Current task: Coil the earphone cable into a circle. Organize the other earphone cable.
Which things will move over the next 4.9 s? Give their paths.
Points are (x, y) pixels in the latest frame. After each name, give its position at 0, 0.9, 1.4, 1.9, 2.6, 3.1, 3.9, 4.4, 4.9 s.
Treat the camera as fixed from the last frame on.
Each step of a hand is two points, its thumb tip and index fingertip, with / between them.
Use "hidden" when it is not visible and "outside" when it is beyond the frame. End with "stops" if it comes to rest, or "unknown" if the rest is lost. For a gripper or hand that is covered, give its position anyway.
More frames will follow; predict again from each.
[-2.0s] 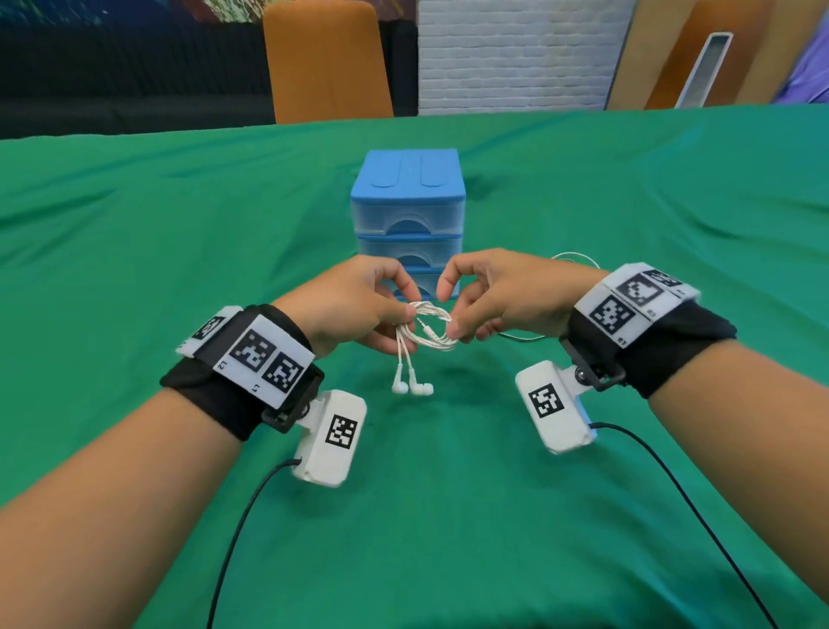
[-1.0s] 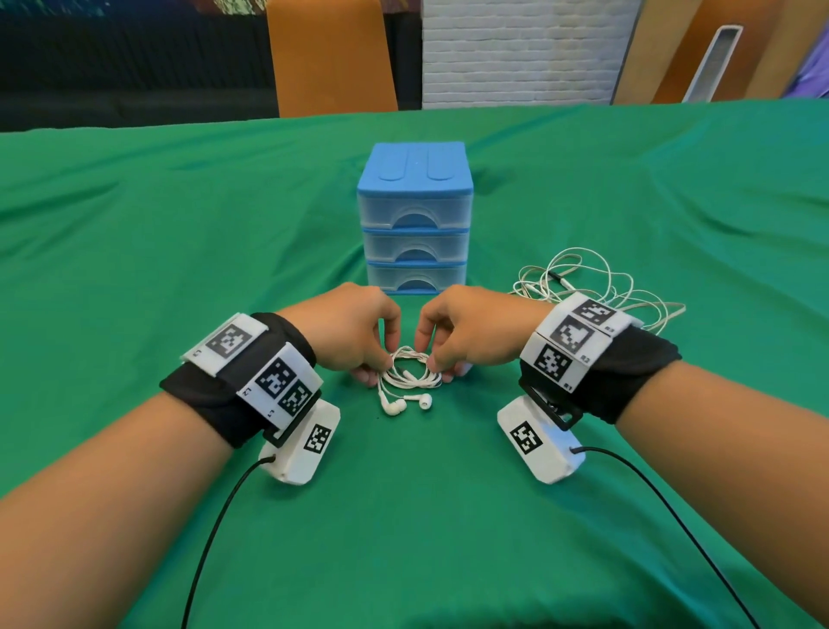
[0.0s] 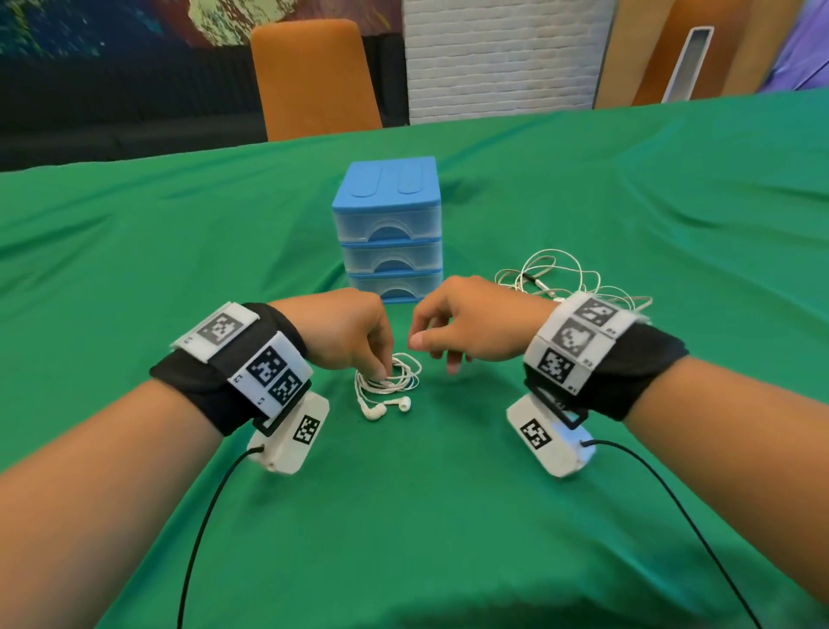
white earphones: (389, 379) (381, 368) (385, 394) (418, 395) stops
beige flat-cable earphones: (551, 283) (551, 283) (551, 283) (551, 283) (498, 312) (519, 288) (482, 224) (509, 166) (518, 213)
white earphones with inline remote: (570, 276) (570, 276) (570, 276) (570, 276) (570, 276) (570, 276) (570, 276) (521, 306) (568, 317)
left hand: (387, 374)/(387, 374) (382, 357)/(380, 343) (393, 406)/(397, 388) (393, 365)/(398, 367) (465, 312)/(450, 317) (515, 324)/(518, 301) (498, 124)/(503, 160) outside outside
right hand: (412, 342)/(418, 350) (407, 363)/(405, 351) (430, 399)/(419, 381) (435, 356)/(422, 357) (518, 325)/(521, 312) (526, 317)/(534, 323) (538, 225)/(536, 184) (533, 223)/(546, 245) (563, 247)/(567, 262)

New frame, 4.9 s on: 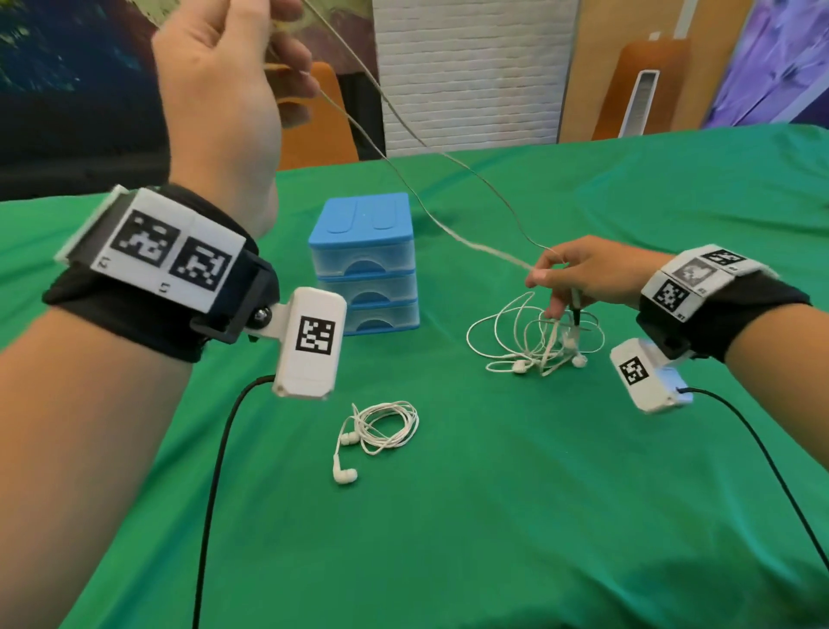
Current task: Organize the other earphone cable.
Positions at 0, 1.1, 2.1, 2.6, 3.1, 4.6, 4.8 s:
beige flat-cable earphones: (486, 246) (528, 237) (537, 208) (482, 281) (499, 169) (487, 228) (477, 229)
left hand: (273, 7)/(307, 41) (491, 232)/(480, 239) (469, 200)/(485, 231) (463, 188)/(488, 207) (464, 210)/(472, 241) (436, 192)/(443, 233) (439, 207)/(440, 250)
right hand: (529, 276)/(534, 290) (514, 58)/(513, 109) (590, 160)/(575, 190) (522, 161)/(521, 206) (520, 110)/(520, 138) (490, 267)/(494, 267) (483, 259)/(490, 246)

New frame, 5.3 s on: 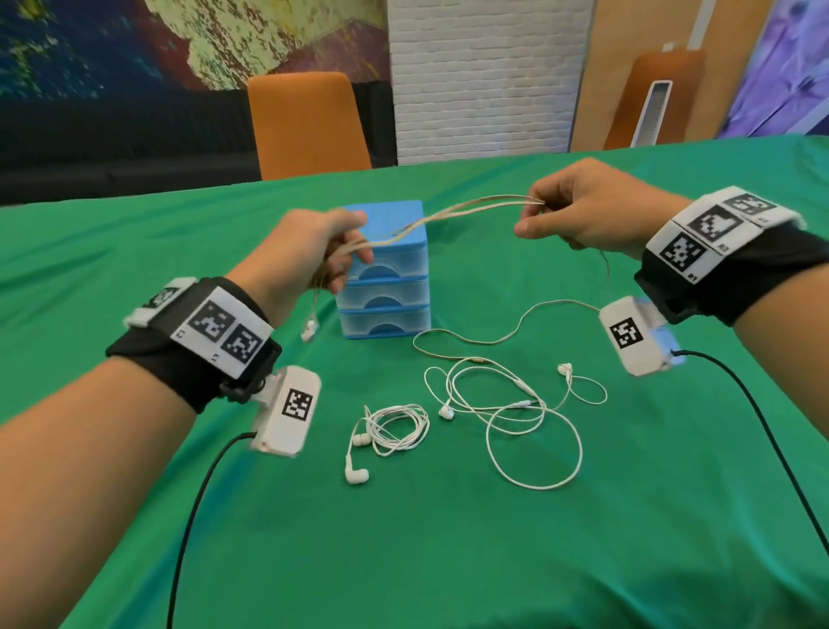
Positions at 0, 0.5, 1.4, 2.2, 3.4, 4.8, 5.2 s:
beige flat-cable earphones: (460, 210) (442, 210) (436, 260) (389, 249) (385, 248) (372, 227) (423, 216)
left hand: (362, 213)/(371, 258) (426, 219)/(432, 252) (420, 201)/(437, 228) (380, 210)/(372, 175) (396, 224)/(416, 211) (374, 186)/(393, 180) (412, 207)/(438, 234)
right hand: (513, 232)/(526, 237) (450, 197)/(464, 224) (468, 255)/(431, 200) (406, 291)/(419, 319) (410, 233)/(398, 253) (398, 269)/(411, 297) (456, 178)/(480, 207)

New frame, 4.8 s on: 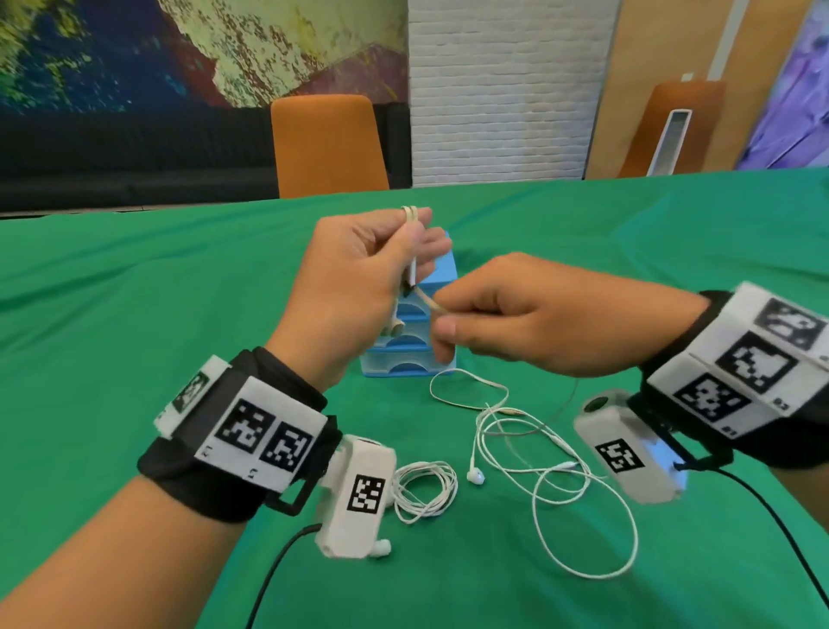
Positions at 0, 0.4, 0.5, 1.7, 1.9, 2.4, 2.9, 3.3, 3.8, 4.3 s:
beige flat-cable earphones: (411, 275) (466, 264) (447, 263) (431, 236) (423, 240) (450, 242) (424, 246) (448, 284) (439, 284) (439, 280)
left hand: (414, 229)/(433, 223) (457, 257)/(483, 285) (451, 236)/(488, 261) (436, 206)/(463, 174) (424, 198)/(463, 196) (450, 208)/(493, 223) (432, 236)/(456, 211) (454, 245)/(480, 282) (448, 228)/(472, 258) (444, 250)/(438, 241)
right hand: (439, 325)/(453, 358) (504, 224)/(529, 256) (506, 227)/(526, 264) (454, 273)/(471, 317) (450, 306)/(472, 343) (497, 191)/(518, 228) (448, 322)/(463, 352) (472, 243)/(473, 226) (468, 225)/(466, 232) (459, 237)/(459, 249)

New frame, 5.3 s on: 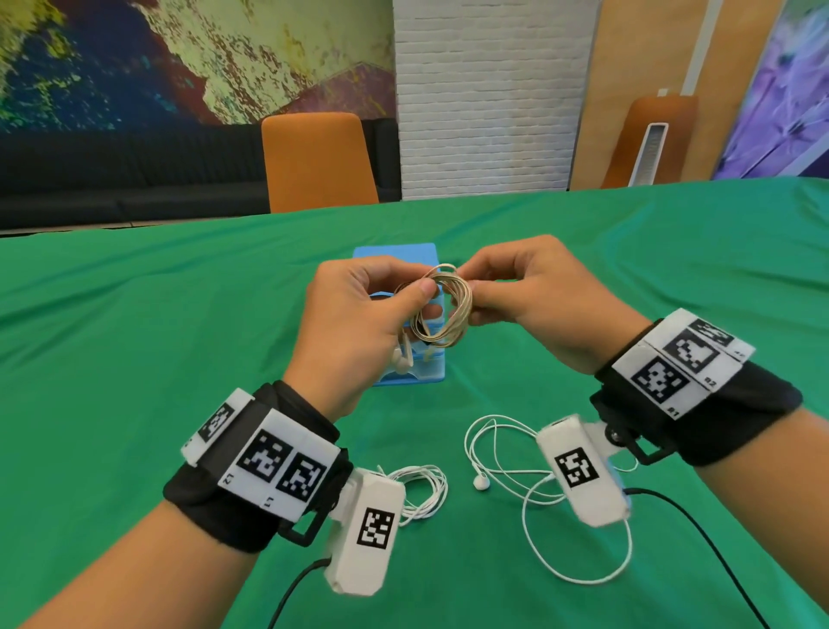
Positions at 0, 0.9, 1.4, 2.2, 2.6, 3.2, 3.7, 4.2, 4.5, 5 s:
beige flat-cable earphones: (438, 309) (439, 309) (431, 311) (431, 303) (471, 339) (474, 362) (491, 374) (498, 385) stops
white earphones with inline remote: (535, 488) (535, 488) (535, 488) (535, 488) (535, 488) (535, 488) (535, 488) (535, 488) (535, 488) (550, 480)
left hand: (429, 289)/(434, 283) (431, 293)/(435, 280) (424, 289)/(428, 280) (420, 288)/(420, 276) (457, 349)/(454, 339) (455, 370)/(449, 360) (476, 409)/(471, 376) (471, 397)/(468, 380) (495, 455)/(511, 429) (503, 424)/(513, 415)
right hand: (458, 293)/(452, 296) (456, 324)/(458, 280) (467, 328)/(449, 294) (447, 323)/(441, 300) (482, 344)/(478, 320) (477, 353)/(478, 335) (495, 370)/(503, 364) (508, 365)/(510, 359) (530, 433)/(539, 419) (532, 402)/(540, 409)

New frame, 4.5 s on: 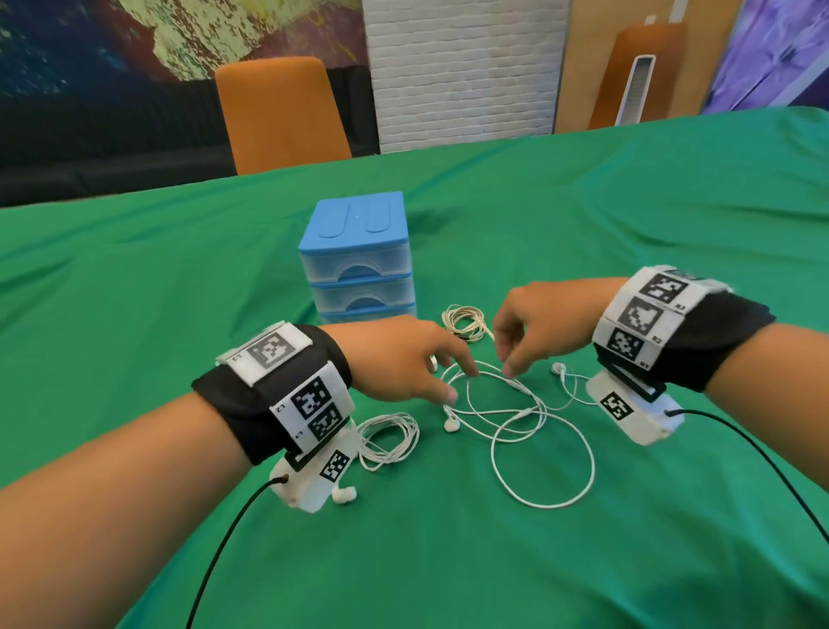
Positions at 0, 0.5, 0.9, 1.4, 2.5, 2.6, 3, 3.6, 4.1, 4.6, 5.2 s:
white earphones with inline remote: (521, 421) (513, 416) (510, 406) hidden hidden hidden (503, 306) (495, 335) (477, 288) (404, 336) (450, 301)
left hand: (461, 397)/(478, 372) (465, 366)/(477, 356) (464, 308)/(463, 314) unknown
right hand: (498, 374)/(507, 361) (499, 344)/(507, 350) (465, 256)/(472, 261) unknown

